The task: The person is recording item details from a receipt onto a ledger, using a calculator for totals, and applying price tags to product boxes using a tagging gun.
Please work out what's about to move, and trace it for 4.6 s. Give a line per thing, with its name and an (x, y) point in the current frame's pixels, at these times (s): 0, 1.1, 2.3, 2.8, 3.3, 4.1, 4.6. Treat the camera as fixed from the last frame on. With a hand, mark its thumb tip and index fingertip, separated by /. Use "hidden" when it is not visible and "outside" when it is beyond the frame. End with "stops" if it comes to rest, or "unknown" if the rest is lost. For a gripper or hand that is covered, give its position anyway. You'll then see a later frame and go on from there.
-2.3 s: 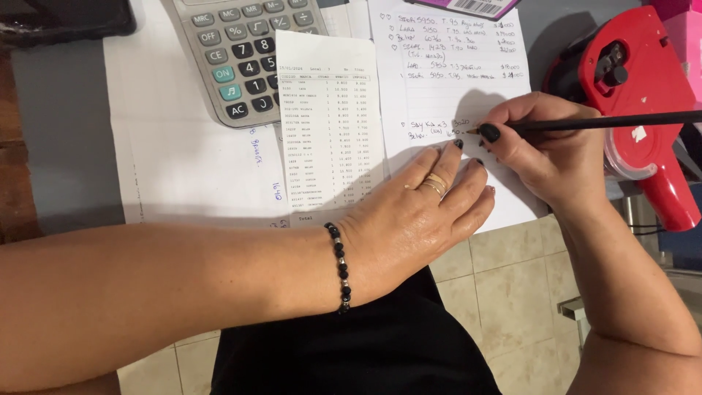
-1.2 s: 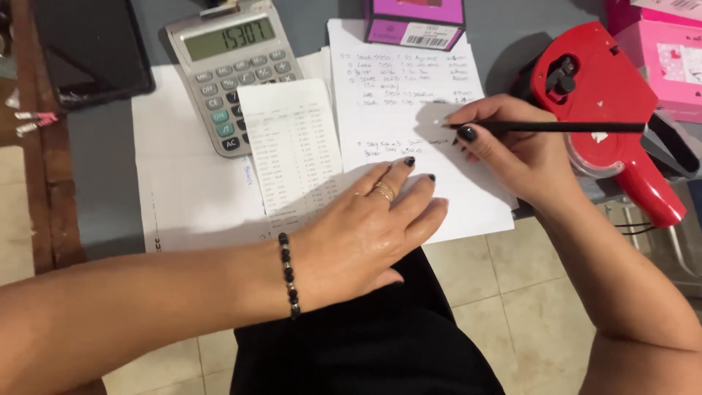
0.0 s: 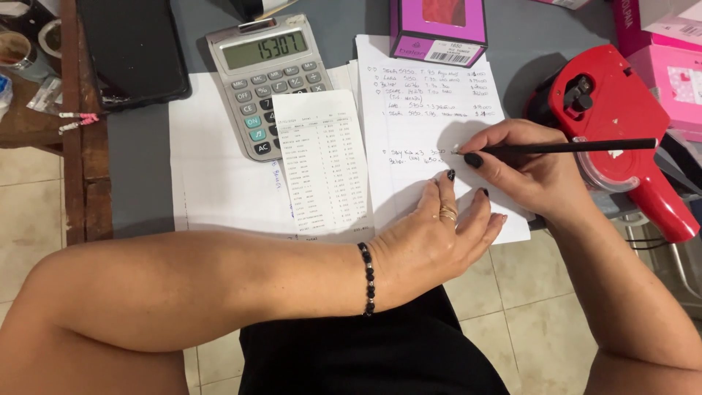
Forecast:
black pen: (557, 147) outside hidden hidden outside (581, 127) (573, 144)
purple product box: (439, 22) (560, 45) hidden hidden (375, 65) stops
left hand: (457, 240)/(503, 217) (442, 254)/(501, 221) (447, 242)/(493, 217) (441, 240)/(488, 213) (436, 248)/(489, 213) (452, 248)/(496, 212) (451, 242)/(495, 210)
right hand: (474, 159)/(467, 149) (580, 67)/outside unknown

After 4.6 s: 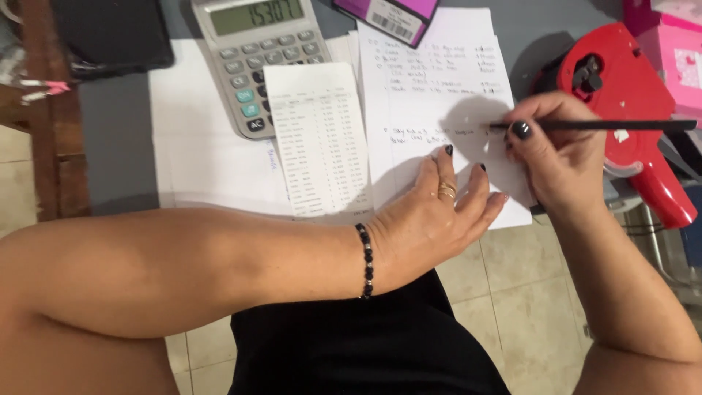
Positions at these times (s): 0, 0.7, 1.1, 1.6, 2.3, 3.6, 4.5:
black pen: (592, 125) (556, 131) (558, 131) (560, 131) (561, 131) (563, 129) (567, 126)
right hand: (516, 123)/(513, 118) (483, 134)/(481, 131) (485, 134)/(483, 133) (485, 134)/(485, 132) (487, 133)/(488, 132) (479, 140)/(482, 132) (484, 133)/(486, 131)

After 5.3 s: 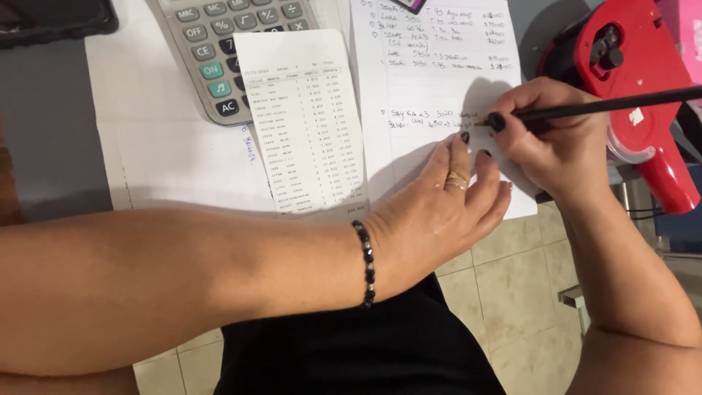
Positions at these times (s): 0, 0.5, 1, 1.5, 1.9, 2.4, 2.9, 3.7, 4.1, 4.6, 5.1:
black pen: (598, 106) (535, 231) (571, 225) (571, 57) (556, 104) (542, 110) (547, 114) (539, 111) (539, 114) (541, 115) outside
handwritten ledger sheet: (439, 97) (449, 95) (468, 93) stops
left hand: (455, 225)/(509, 179) (468, 243)/(483, 188) (447, 233)/(476, 189) (433, 246)/(478, 193) (409, 237)/(468, 189) (408, 241)/(468, 187) (408, 243)/(469, 189) (414, 236)/(466, 189) (415, 241)/(466, 190) (420, 236)/(467, 188) (402, 270)/(447, 177)
right hand: (496, 114)/(497, 113) (489, 248)/(499, 171) (532, 195)/(543, 150) (480, 74)/(474, 77) (459, 126)/(458, 116) (445, 127)/(447, 120) (453, 129)/(451, 124) (447, 134)/(444, 119) (446, 132)/(445, 119) (447, 135)/(447, 124) outside

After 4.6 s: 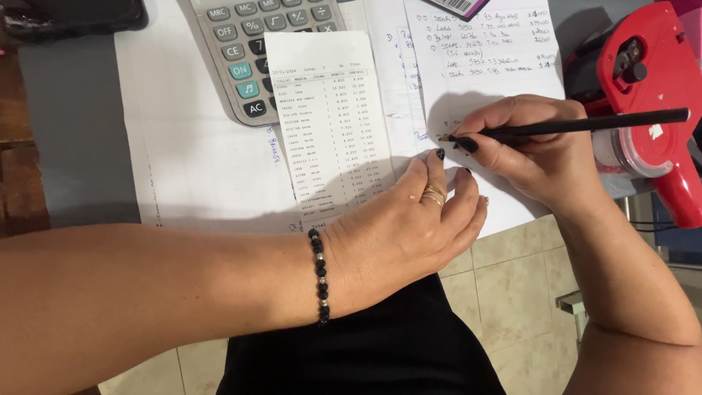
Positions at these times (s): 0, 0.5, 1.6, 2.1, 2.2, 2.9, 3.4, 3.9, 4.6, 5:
black pen: (564, 126) outside (587, 224) (569, 233) (574, 225) (553, 227) (550, 238) (534, 39) outside outside
printed receipt: (331, 134) (331, 134) (331, 134) (331, 134) (331, 134) (331, 134) (329, 146) (330, 96) outside outside
handwritten ledger sheet: (491, 95) (497, 96) (484, 98) (480, 130) (478, 107) stops
purple product box: (455, 5) (455, 5) (455, 5) (455, 5) (455, 5) outside outside stops
left hand: (436, 242)/(485, 196) (416, 274)/(466, 184) (475, 230)/(522, 198) (499, 100)/(523, 76) (486, 81)/(509, 60) outside (341, 57)/(290, 71) (315, 8)/outside outside outside
right hand: (466, 142)/(468, 131) outside (555, 222)/(583, 146) (526, 227)/(567, 164) (530, 229)/(567, 163) (515, 214)/(532, 179) (508, 233)/(529, 183) (438, 63)/outside outside outside

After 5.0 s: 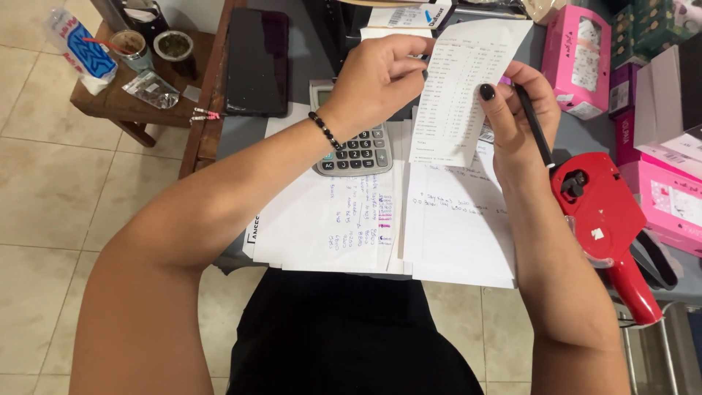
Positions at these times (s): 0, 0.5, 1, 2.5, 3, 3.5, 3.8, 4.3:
black pen: (531, 118) (533, 121) (537, 122) (538, 120) (677, 265) (447, 229) (368, 183) (368, 148)
printed receipt: (463, 93) (462, 90) (464, 89) (462, 88) (459, 116) (273, 176) (253, 180) (241, 176)
left hand: (423, 74)/(445, 55) (422, 76)/(452, 57) (428, 82)/(451, 61) (440, 88)/(456, 51) (426, 92)/(414, 90) (247, 192)/(260, 141) (239, 187)/(234, 143) (230, 187)/(224, 142)
right hand: (484, 90)/(500, 67) (486, 89)/(502, 69) (489, 88)/(505, 70) (496, 84)/(511, 67) (654, 187)/(650, 173) (416, 266)/(411, 207) (351, 224)/(341, 169) (354, 187)/(352, 137)

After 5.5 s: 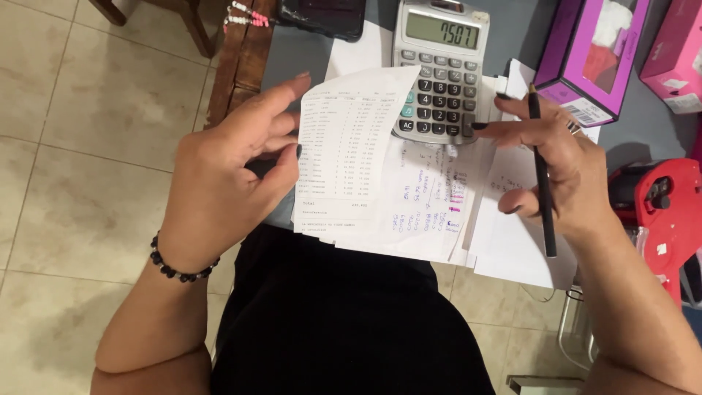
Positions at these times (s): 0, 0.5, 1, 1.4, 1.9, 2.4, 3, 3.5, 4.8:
black pen: (542, 170) (571, 142) (521, 130) (498, 125) (485, 165) (489, 110) (627, 316) (646, 279) (648, 291)
printed receipt: (346, 154) (346, 151) (348, 146) (346, 145) (346, 144) (347, 152) (343, 153) (346, 138) (363, 107)
left hand: (294, 150)/(302, 83) (296, 149)/(302, 79) (289, 152)/(299, 79) (295, 146)/(297, 71) (293, 145)/(296, 71) (294, 147)/(300, 73) (293, 151)/(295, 72) (285, 147)/(281, 72) (431, 163)/(445, 138)
right hand: (507, 212)/(500, 147) (516, 183)/(531, 115) (472, 176)/(494, 102) (455, 172)/(470, 100) (447, 207)/(444, 139) (447, 164)/(453, 86) (606, 270)/(581, 258) (659, 264)/(626, 256) (643, 254)/(645, 222)

